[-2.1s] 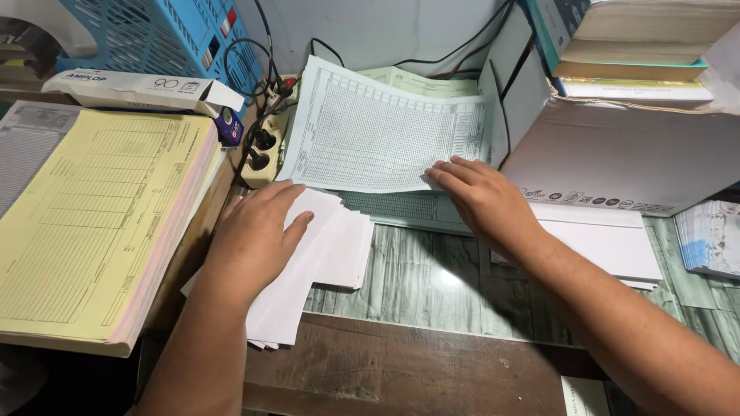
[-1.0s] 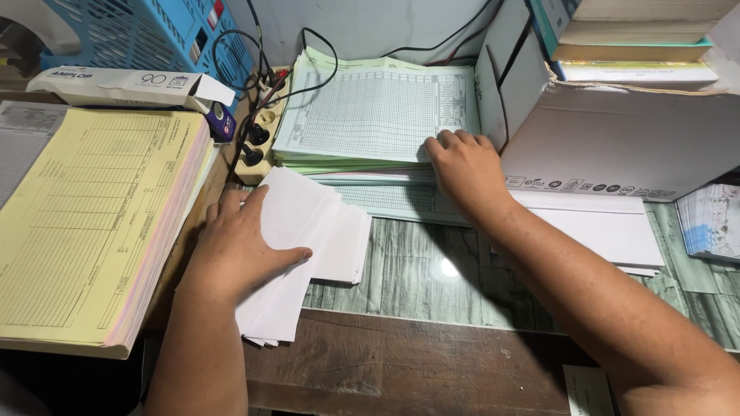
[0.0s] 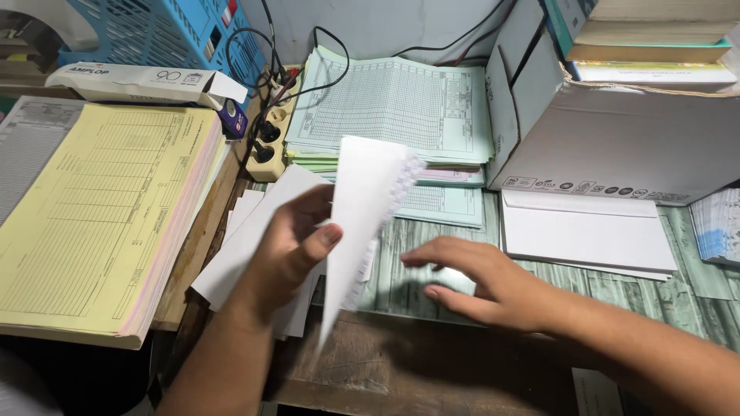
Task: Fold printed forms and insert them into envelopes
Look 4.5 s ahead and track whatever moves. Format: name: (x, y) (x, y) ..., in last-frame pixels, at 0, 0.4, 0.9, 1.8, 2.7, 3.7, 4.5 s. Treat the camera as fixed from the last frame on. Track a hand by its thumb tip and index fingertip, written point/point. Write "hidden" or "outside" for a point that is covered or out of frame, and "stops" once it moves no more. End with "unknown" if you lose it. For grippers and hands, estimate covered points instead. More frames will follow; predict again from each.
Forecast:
white envelope: (361, 225) (449, 268) (458, 263) (448, 276) (453, 264) (467, 269) (448, 273)
left hand: (342, 230)/(364, 189) (417, 236)/(398, 267) (466, 280)/(426, 211) (456, 297)/(412, 206) (453, 287)/(397, 196) (469, 300)/(412, 201) (447, 273)/(408, 195)
right hand: (424, 287)/(403, 260) (491, 289)/(472, 257) (492, 283)/(473, 265) (497, 269)/(499, 262) (484, 282)/(474, 271) (474, 277)/(468, 282) (561, 224)/(571, 224)

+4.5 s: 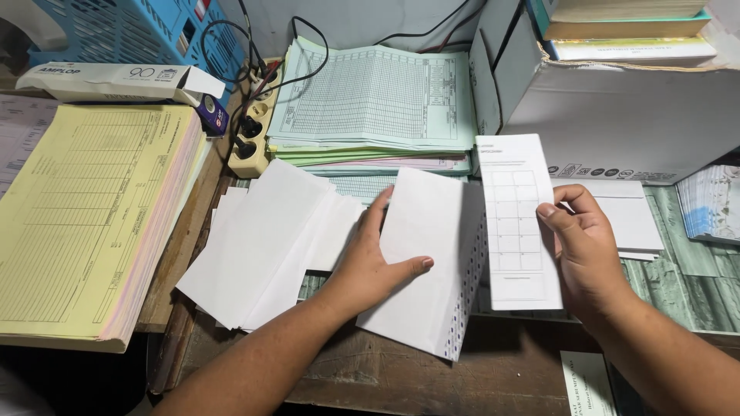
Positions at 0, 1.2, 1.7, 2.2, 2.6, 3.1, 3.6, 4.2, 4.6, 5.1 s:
white envelope: (425, 261) (452, 303) (534, 244) (589, 248) (561, 216) (566, 220) (571, 216) (608, 181) (573, 211) (575, 214)
white printed form: (519, 222) (409, 257) (407, 255) (405, 254) (406, 254) (408, 253) (407, 253) (409, 255) (410, 255) (448, 258)
left hand: (430, 262)/(390, 185) (401, 231)/(414, 220) (398, 229)/(411, 216) (396, 226)/(406, 213) (398, 229)/(410, 215) (400, 227)/(408, 213) (402, 229)/(415, 218) (404, 231)/(417, 223) (405, 233)/(418, 225) (437, 259)/(429, 248)
right hand: (543, 208)/(554, 207) (517, 284)/(511, 285) (560, 229)/(592, 205) (594, 214)/(600, 200) (588, 183)/(536, 162) (535, 230)/(533, 204) (552, 266)/(529, 217) (559, 211)/(543, 201) (544, 239)/(526, 212) (483, 265)/(476, 240)

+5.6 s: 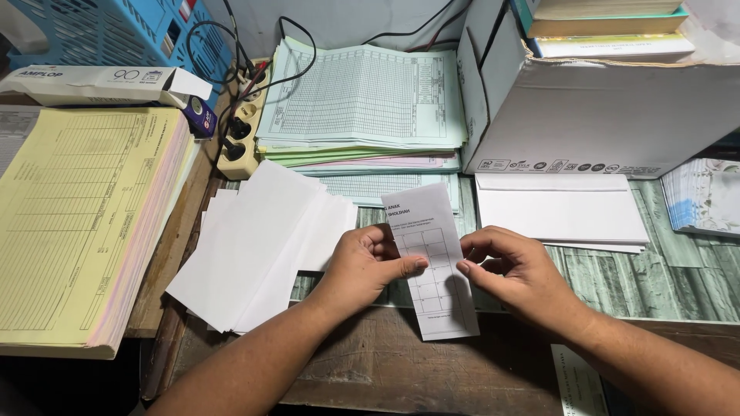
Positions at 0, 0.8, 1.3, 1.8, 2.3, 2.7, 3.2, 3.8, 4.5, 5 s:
white printed form: (430, 261) (432, 266) (433, 263) (431, 263) (435, 246) (456, 216) (473, 201) (452, 323) stops
left hand: (435, 262)/(416, 251) (445, 296)/(446, 261) (430, 273)/(438, 238) (436, 291)/(446, 254) (409, 275)/(418, 272) (401, 256)/(384, 199) (380, 220)/(379, 204) (428, 317)/(423, 251) (449, 378)/(446, 279) (457, 392)/(431, 284)
right hand: (460, 266)/(455, 251) (455, 267)/(454, 256) (455, 253)/(451, 247) (456, 264)/(449, 253) (504, 225)/(500, 209) (546, 195)/(541, 181) (586, 190)/(591, 166) (564, 314)/(595, 252) (470, 361)/(474, 271) (493, 358)/(512, 278)

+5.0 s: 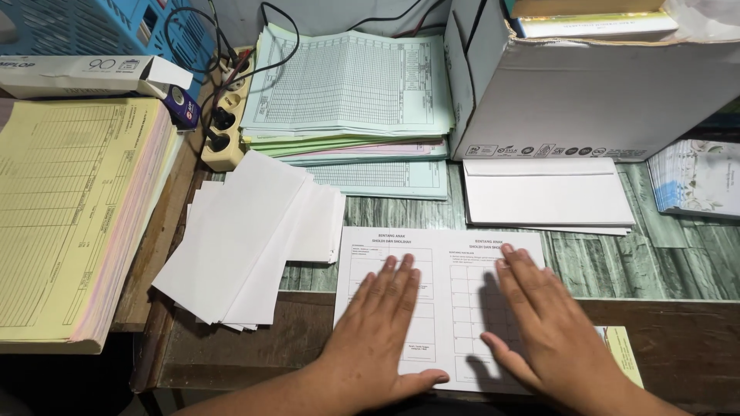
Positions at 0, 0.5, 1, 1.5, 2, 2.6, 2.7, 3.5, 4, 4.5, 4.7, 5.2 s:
white printed form: (443, 310) (443, 310) (442, 313) (451, 287) (362, 102) (342, 117) (343, 111) (341, 77) stops
white envelope: (230, 236) (230, 236) (230, 236) (230, 236) (230, 236) (230, 236) (230, 236) (224, 201) (223, 114) (370, 189) (373, 213) (386, 240)
left hand: (447, 377)/(418, 270) (425, 392)/(409, 302) (391, 403)/(399, 313) (393, 348)/(399, 317) (240, 112)/(265, 95) (277, 206)/(259, 167) (276, 209)/(251, 166) (268, 216)/(237, 166) (256, 175)/(284, 174) (343, 183)/(353, 202) (354, 185)/(331, 147) (407, 250)/(363, 164)
right hand: (482, 342)/(499, 262) (470, 398)/(474, 306) outside/(488, 342) (602, 325)/(553, 291) (481, 100)/(482, 101) (428, 138)/(404, 128) (427, 139)/(405, 127) (412, 188)/(370, 141) (414, 328)/(374, 291) (434, 248)/(424, 185) (430, 244)/(408, 210) (424, 254)/(398, 225)

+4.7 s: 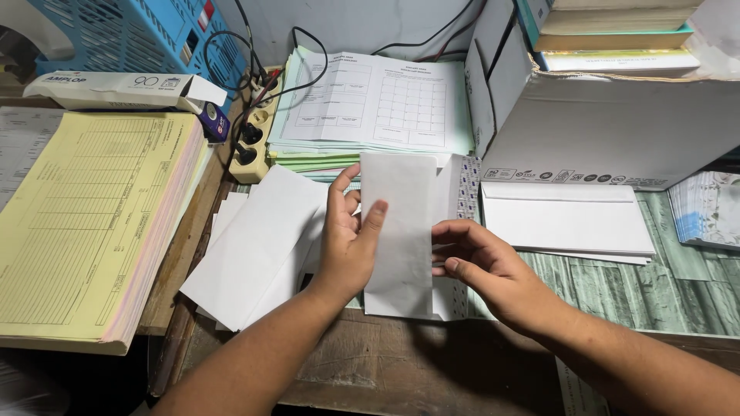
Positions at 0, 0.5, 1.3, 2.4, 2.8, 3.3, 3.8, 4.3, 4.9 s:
white envelope: (410, 236) (414, 258) (395, 240) (442, 226) (491, 216) (557, 221) (547, 218) (552, 213) (572, 217)
light green printed form: hidden hidden (474, 213) (391, 220) (395, 229) (405, 238) (412, 242) stops
left hand: (379, 203)/(358, 166) (427, 268)/(386, 183) (422, 241)/(349, 168) (379, 197)/(393, 197) (379, 207)/(393, 192) (396, 219)/(404, 214) (402, 238)/(413, 227) (405, 240)/(412, 234) (407, 241)/(415, 235)
right hand: (450, 264)/(429, 229) (443, 273)/(417, 242) (511, 203)/(529, 188) (491, 209)/(480, 221) (528, 209)/(521, 180) (567, 200)/(546, 171) (550, 266)/(554, 226) (561, 242)/(559, 244) (483, 246)/(482, 218)

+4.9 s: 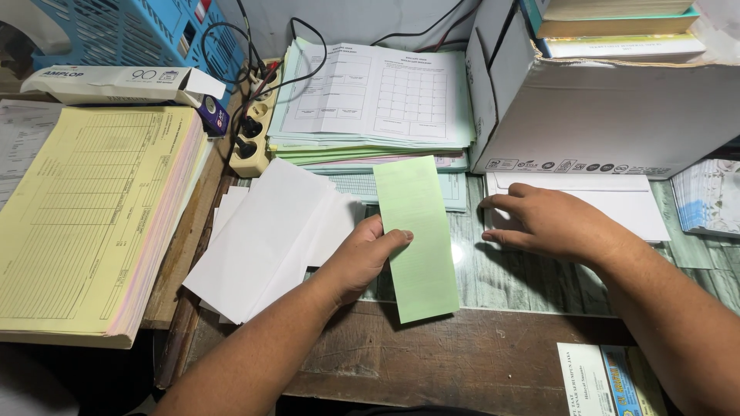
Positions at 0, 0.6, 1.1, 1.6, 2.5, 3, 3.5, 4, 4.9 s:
light green printed form: (416, 239) (417, 242) (422, 246) (439, 237) (432, 249) (452, 207) (485, 329) (453, 325) (469, 330)
left hand: (408, 233)/(416, 227) (410, 238)/(418, 227) (413, 241)/(422, 233) (427, 238)/(428, 230) (440, 259)/(433, 223) (376, 230)/(377, 241) (362, 328)/(378, 321) (397, 322)/(397, 313) (450, 372)/(448, 278)
right hand: (485, 237)/(483, 209) (575, 175)/(621, 206) (578, 175)/(623, 204) (468, 245)/(459, 221) (458, 251)/(441, 224) (539, 191)/(526, 154) (643, 314)/(602, 323) (529, 336)/(502, 300) (480, 367)/(487, 282)

